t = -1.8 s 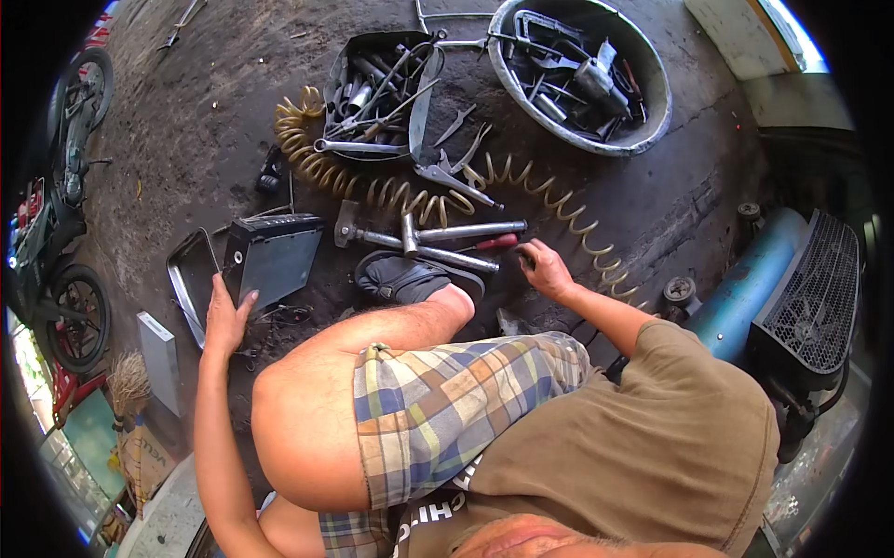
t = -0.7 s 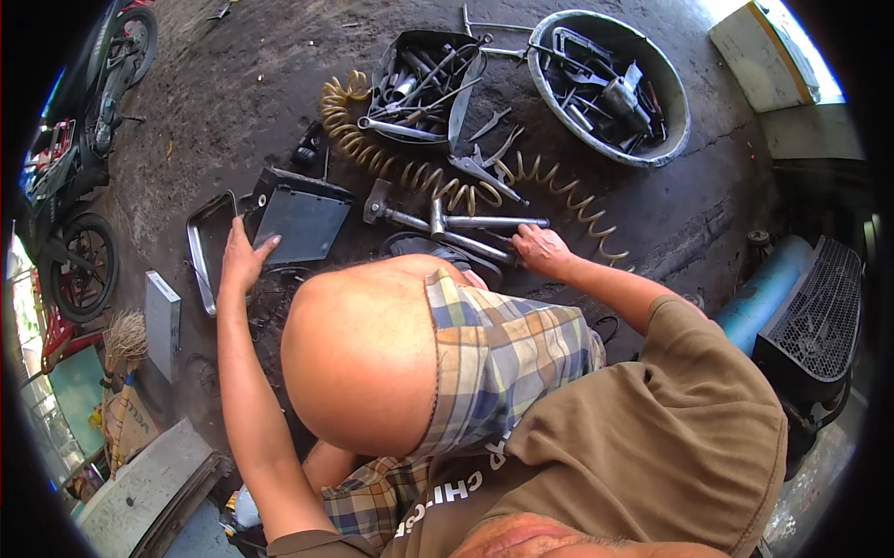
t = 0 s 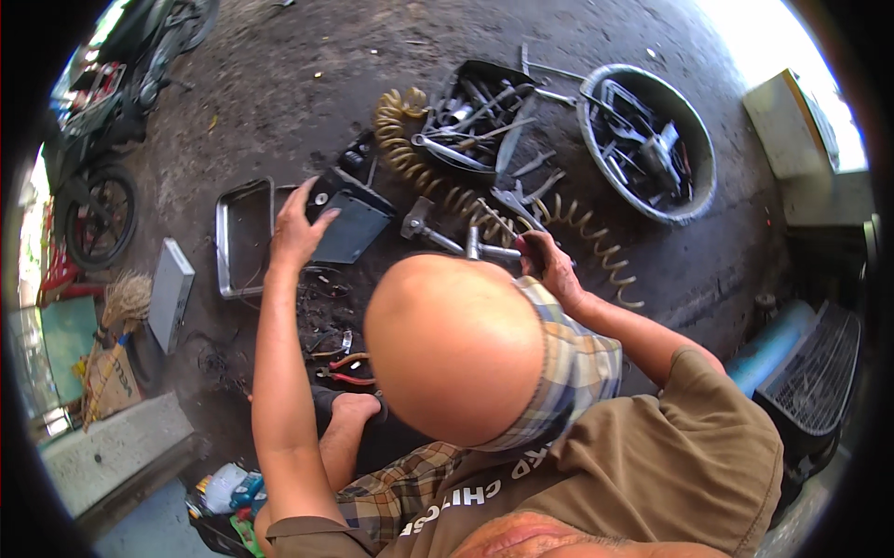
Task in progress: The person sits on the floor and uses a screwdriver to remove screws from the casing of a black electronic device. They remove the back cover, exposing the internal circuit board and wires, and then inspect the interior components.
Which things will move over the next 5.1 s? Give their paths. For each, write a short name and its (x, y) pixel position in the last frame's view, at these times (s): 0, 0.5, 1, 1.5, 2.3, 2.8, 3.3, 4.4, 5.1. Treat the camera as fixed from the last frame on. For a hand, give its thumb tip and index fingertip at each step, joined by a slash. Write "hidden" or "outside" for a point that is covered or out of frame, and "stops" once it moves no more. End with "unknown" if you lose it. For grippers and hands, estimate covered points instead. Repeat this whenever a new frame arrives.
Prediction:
black electronic device with grey metal base: (348, 218) (330, 217) stops
red-handled screwdriver: (513, 234) (352, 122) (297, 156) (279, 176) (272, 180) (293, 176) (291, 179) (289, 159) (269, 176)
left hand: (335, 211)/(314, 176) (340, 207)/(320, 180) (338, 205)/(320, 183) (339, 207)/(315, 181) (346, 208)/(317, 190) (344, 211)/(313, 181) (323, 194)/(311, 180) (318, 188)/(315, 179) (319, 185)/(307, 182)
right hand: (522, 259)/(525, 236) (331, 137)/(336, 100) (287, 171)/(277, 130) (266, 189)/(253, 166) (234, 176)/(260, 182) (270, 179)/(277, 164) (278, 186)/(273, 171) (296, 182)/(286, 164) (269, 182)/(254, 170)

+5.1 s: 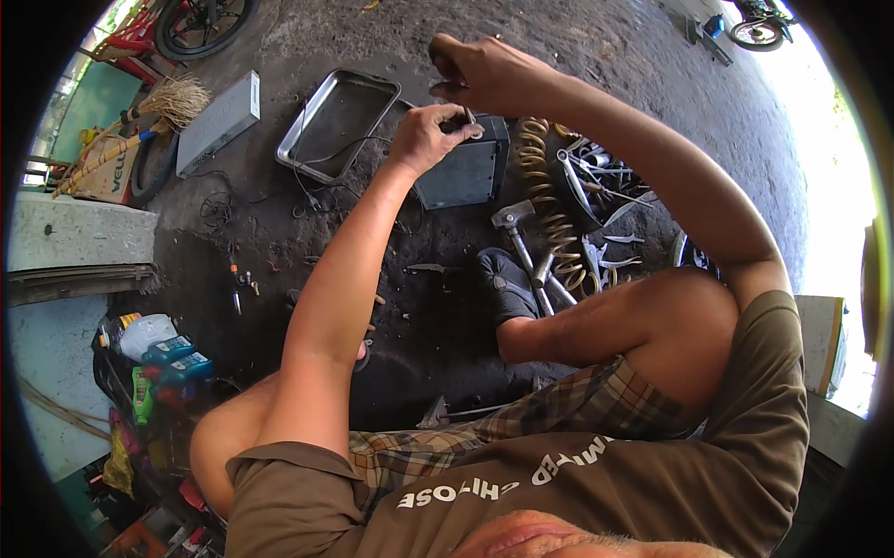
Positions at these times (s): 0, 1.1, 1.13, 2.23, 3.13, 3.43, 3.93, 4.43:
red-handled screwdriver: (454, 84) (476, 100) (475, 100) (474, 104) (480, 103) (475, 104) stops
left hand: (478, 127)/(468, 116) (478, 157)/(480, 129) stops
right hand: (454, 89)/(449, 67) (477, 96)/(470, 78) (474, 96)/(468, 80) (473, 98)/(472, 84) (477, 101)/(478, 83) (479, 101)/(480, 85) (472, 97)/(467, 82) (466, 102)/(463, 84)

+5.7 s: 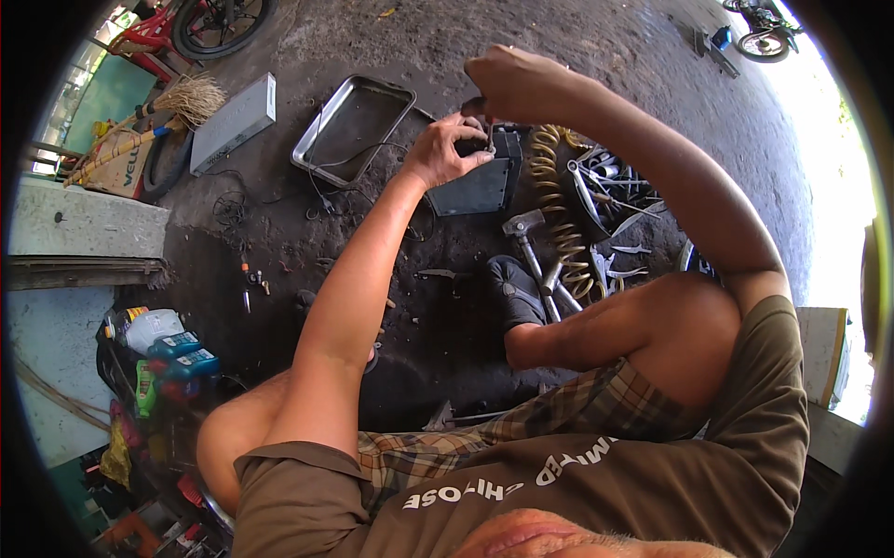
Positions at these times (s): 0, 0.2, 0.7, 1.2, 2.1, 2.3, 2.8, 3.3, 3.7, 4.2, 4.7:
black electronic device with grey metal base: (474, 174) (477, 174) (476, 175) (471, 177) (468, 177) (466, 178) (478, 173) (492, 158) (465, 127) (442, 116) (454, 139)
red-handled screwdriver: (489, 119) (487, 115) (530, 133) (545, 181) (543, 183) (542, 181) (542, 172) (570, 158) hidden hidden hidden
left hand: (490, 156)/(485, 139) (493, 151)/(487, 139) (494, 152)/(488, 140) (444, 95)/(450, 99) (386, 104)/(393, 106) (341, 106)/(347, 110) (485, 160)/(473, 113) (461, 163)/(444, 132) (416, 140)/(404, 113) (390, 150)/(381, 129) (417, 185)/(401, 162)
right hand: (493, 114)/(481, 92) (492, 110)/(478, 93) (500, 94)/(496, 84) (509, 175)/(499, 144) (508, 172)/(497, 143) (508, 172)/(495, 143) (511, 164)/(494, 138) (544, 135)/(539, 136) (565, 130)/(540, 107) (513, 130)/(507, 95) (503, 142)/(482, 101)

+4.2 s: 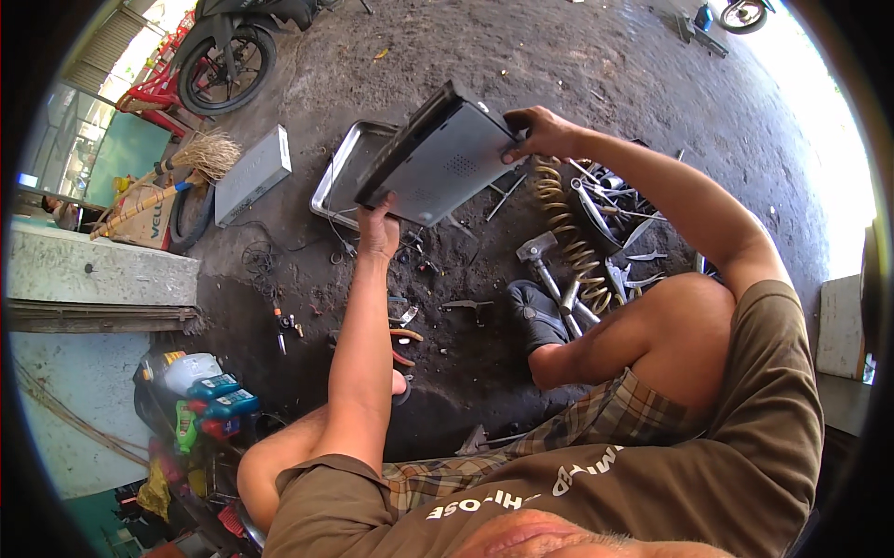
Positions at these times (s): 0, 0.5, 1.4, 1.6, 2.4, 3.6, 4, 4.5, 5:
black electronic device with grey metal base: (439, 158) (454, 177) (473, 193) (485, 195) stops
red-handled screwdriver: hidden hidden hidden hidden (465, 147) (456, 158) (453, 164) (454, 163) (445, 164)
left hand: (396, 196)/(385, 176) (427, 225)/(410, 205) (466, 206)/(447, 163) (482, 211)/(462, 167) (474, 197)/(463, 180) (478, 199)/(467, 183) (478, 201)/(467, 183) (475, 196)/(453, 167) (472, 196)/(450, 171)
right hand: (506, 161)/(496, 127) (498, 175)/(473, 138) (515, 186)/(490, 159) (528, 186)/(506, 163) (425, 111)/(428, 114) (420, 134)/(421, 123) (424, 142)/(423, 126) (442, 149)/(440, 132) (435, 166)/(421, 153)

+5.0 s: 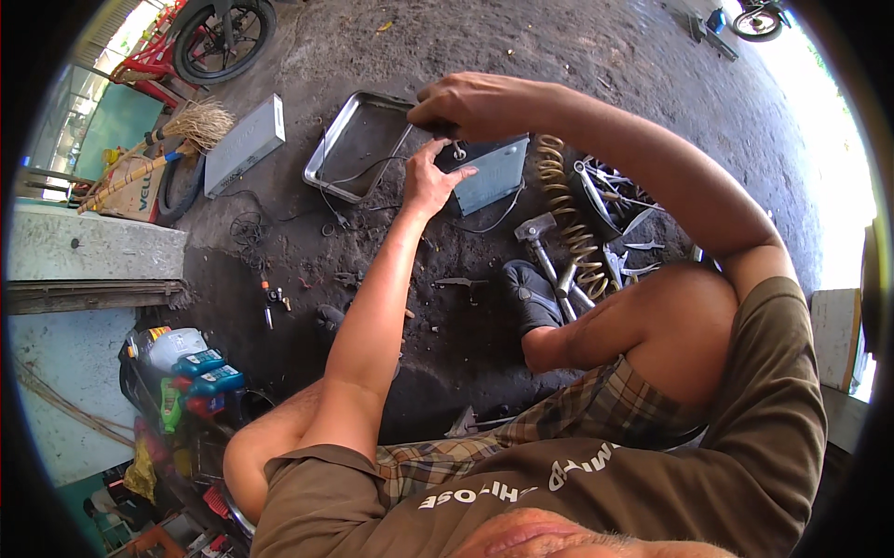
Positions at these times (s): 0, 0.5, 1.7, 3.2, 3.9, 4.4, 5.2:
red-handled screwdriver: (451, 134) (447, 124) (440, 106) (436, 100) stops
left hand: (474, 171)/(453, 143) (473, 167)/(454, 136) (457, 139)/(453, 135) (457, 132)/(452, 130) (455, 135)/(449, 130) stops
right hand: (440, 135)/(427, 121) (440, 129)/(440, 101) (433, 130)/(440, 102) (430, 122)/(435, 97) stops

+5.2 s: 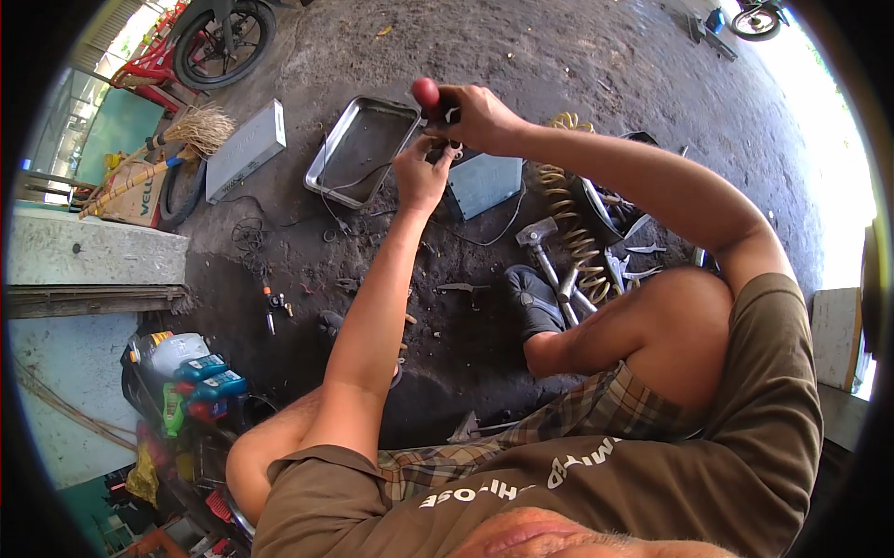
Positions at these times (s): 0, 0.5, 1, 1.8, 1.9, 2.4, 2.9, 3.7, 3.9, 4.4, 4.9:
black electronic device with grey metal base: (482, 177) (484, 178) (482, 172) (477, 173) (479, 171) (475, 175) (411, 145) (343, 226) (338, 239) (350, 247) (355, 240)
red-handled screwdriver: (433, 107) (434, 109) (454, 72) (480, 144) (480, 141) (488, 136) (474, 146) (453, 247) (444, 249) (456, 250) (465, 247)
left hand: (456, 144)/(447, 139) (457, 141)/(448, 140) (455, 153)/(449, 146) (452, 183)/(439, 154) (461, 190)/(440, 161) (447, 181)/(429, 152) (361, 183)/(355, 154) (387, 319)/(410, 281) (392, 316)/(399, 292) (260, 231)/(240, 210) (303, 248)/(263, 209)
right hand: (430, 134)/(430, 105) (428, 133)/(430, 106) (449, 93)/(461, 83) (498, 170)/(485, 136) (499, 169)/(485, 136) (504, 166)/(498, 132) (469, 161)/(467, 118) (425, 247)/(434, 207) (422, 260)/(410, 212) (436, 266)/(417, 221) (437, 261)/(425, 215)

